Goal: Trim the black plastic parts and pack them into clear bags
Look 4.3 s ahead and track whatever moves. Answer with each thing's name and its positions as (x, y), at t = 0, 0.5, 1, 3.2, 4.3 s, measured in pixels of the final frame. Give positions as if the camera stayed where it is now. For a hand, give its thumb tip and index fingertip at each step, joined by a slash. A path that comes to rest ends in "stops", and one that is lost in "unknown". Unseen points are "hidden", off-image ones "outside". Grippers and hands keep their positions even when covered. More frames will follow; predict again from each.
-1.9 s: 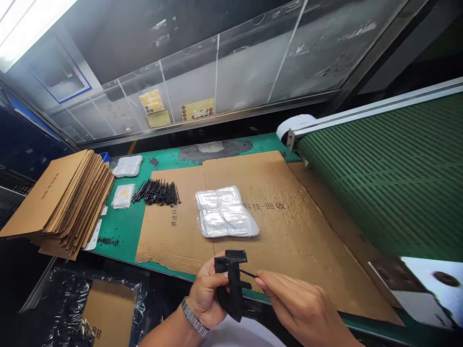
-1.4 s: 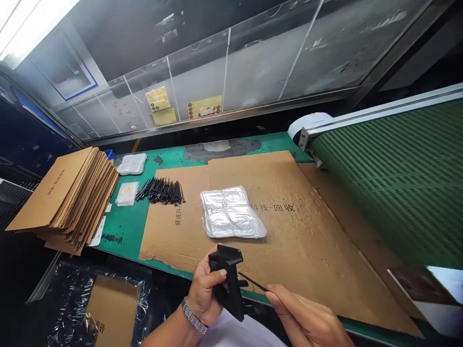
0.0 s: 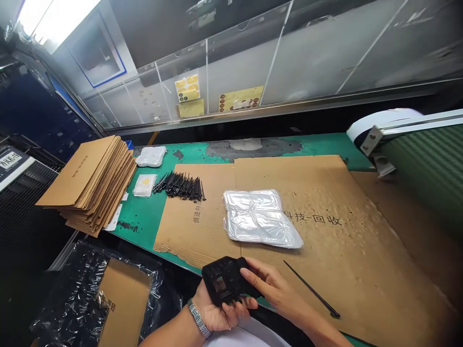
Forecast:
black plastic part: (229, 280) (258, 269) (260, 272) (260, 272) (258, 276)
clear plastic bag: hidden hidden hidden (274, 275) (219, 251)
left hand: (225, 266)/(248, 287) (209, 265)/(217, 268) (228, 261)/(226, 258) (265, 267)/(257, 273) (202, 244)/(204, 236)
right hand: (242, 267)/(234, 270) (247, 282)/(247, 285) (250, 221)/(249, 228) (276, 288)/(295, 304) (263, 284)/(272, 290)

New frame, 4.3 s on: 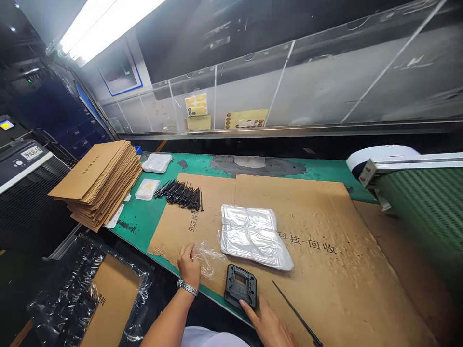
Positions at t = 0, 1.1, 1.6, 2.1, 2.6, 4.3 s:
black plastic part: (241, 287) (227, 289) (219, 267) (218, 267) (216, 268) (146, 273)
clear plastic bag: (208, 259) (214, 261) (223, 263) (234, 270) (232, 282) (156, 271)
left hand: (192, 250)/(196, 244) (211, 273)/(213, 262) (248, 295)/(252, 290) (275, 330)/(281, 326) (204, 253)/(205, 254) (150, 264)/(152, 263)
right hand: (246, 297)/(255, 305) (229, 289)/(229, 283) (239, 282)/(247, 256) unknown

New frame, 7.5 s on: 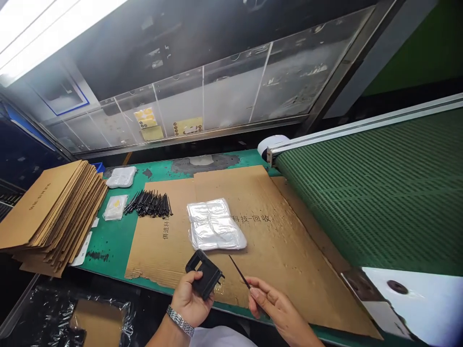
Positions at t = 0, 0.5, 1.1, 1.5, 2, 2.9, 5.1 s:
thin black trimming tool: (246, 281) (235, 283) (221, 284) (223, 290) (226, 330) (228, 298) (216, 306)
black plastic part: (204, 274) (196, 272) (197, 276) (200, 283) (202, 294) (212, 331) (194, 293)
left hand: (202, 272)/(203, 271) (197, 270)/(200, 268) (198, 278)/(201, 274) (199, 286)/(206, 287) (198, 294)/(214, 287) (205, 333)/(222, 324) (201, 279)/(200, 280)

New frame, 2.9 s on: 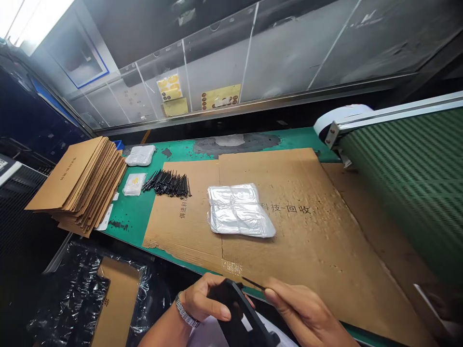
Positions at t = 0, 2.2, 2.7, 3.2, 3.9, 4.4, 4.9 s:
thin black trimming tool: (259, 287) (244, 293) (241, 275) (250, 250) (308, 279) stops
black plastic part: (241, 316) (220, 276) (220, 278) (215, 286) (207, 264) (214, 268) (231, 260)
left hand: (230, 315)/(247, 308) (228, 264)/(224, 263) (224, 265)/(223, 251) (219, 270)/(235, 256) (220, 260)/(227, 264) (221, 263)/(229, 269) (210, 265)/(211, 268)
right hand: (263, 289)/(276, 313) (250, 293)/(264, 317) (247, 281)/(261, 306) (254, 256)/(261, 271) (269, 275)/(261, 261) (216, 283)/(215, 259) (236, 239)/(235, 237)

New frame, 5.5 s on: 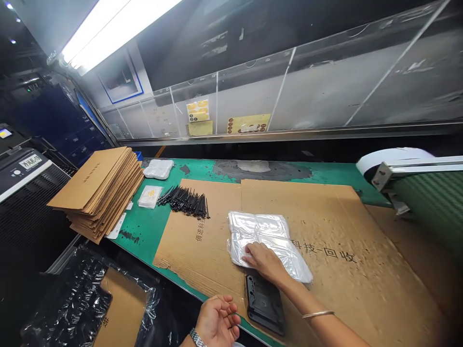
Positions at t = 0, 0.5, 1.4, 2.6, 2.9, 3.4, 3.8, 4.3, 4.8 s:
black plastic part: (264, 304) (264, 304) (264, 304) (264, 304) (264, 304) (264, 304) (264, 304) (265, 304) (242, 318)
clear plastic bag: hidden hidden hidden (256, 320) (284, 306) (276, 297) (256, 295) (219, 273) (236, 277)
left hand: (228, 305)/(229, 297) (232, 307)/(232, 297) (231, 312)/(230, 303) (247, 288)/(240, 302) (250, 282)/(248, 287) (248, 280)/(243, 290) (239, 280)/(226, 266) (206, 266)/(210, 254) (218, 275)/(222, 268)
right hand: (247, 253)/(246, 254) (247, 253)/(247, 257) (246, 244)/(248, 245) (275, 321)/(285, 340) (274, 315)/(289, 336) (294, 299)/(312, 329) (268, 302)/(261, 303) (268, 306)/(276, 308) (255, 317)/(245, 318)

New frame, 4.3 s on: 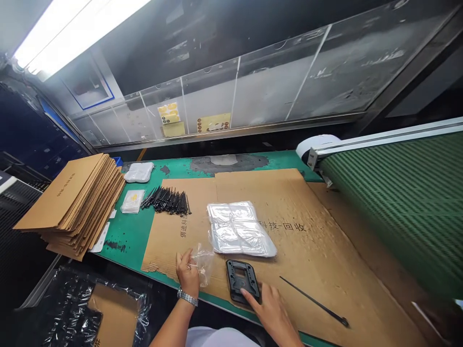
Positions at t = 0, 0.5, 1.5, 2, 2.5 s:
black plastic part: (242, 282) (223, 301) (220, 263) (222, 260) (224, 257)
clear plastic bag: (202, 264) (217, 264) (214, 255) (221, 261) (232, 274)
left hand: (190, 259)/(193, 248) (202, 266)/(205, 258) (225, 278)/(230, 271) (245, 300)/(256, 295) (213, 277)/(205, 259)
right hand: (245, 284)/(252, 284) (233, 296)/(226, 300) (235, 271)/(234, 255) unknown

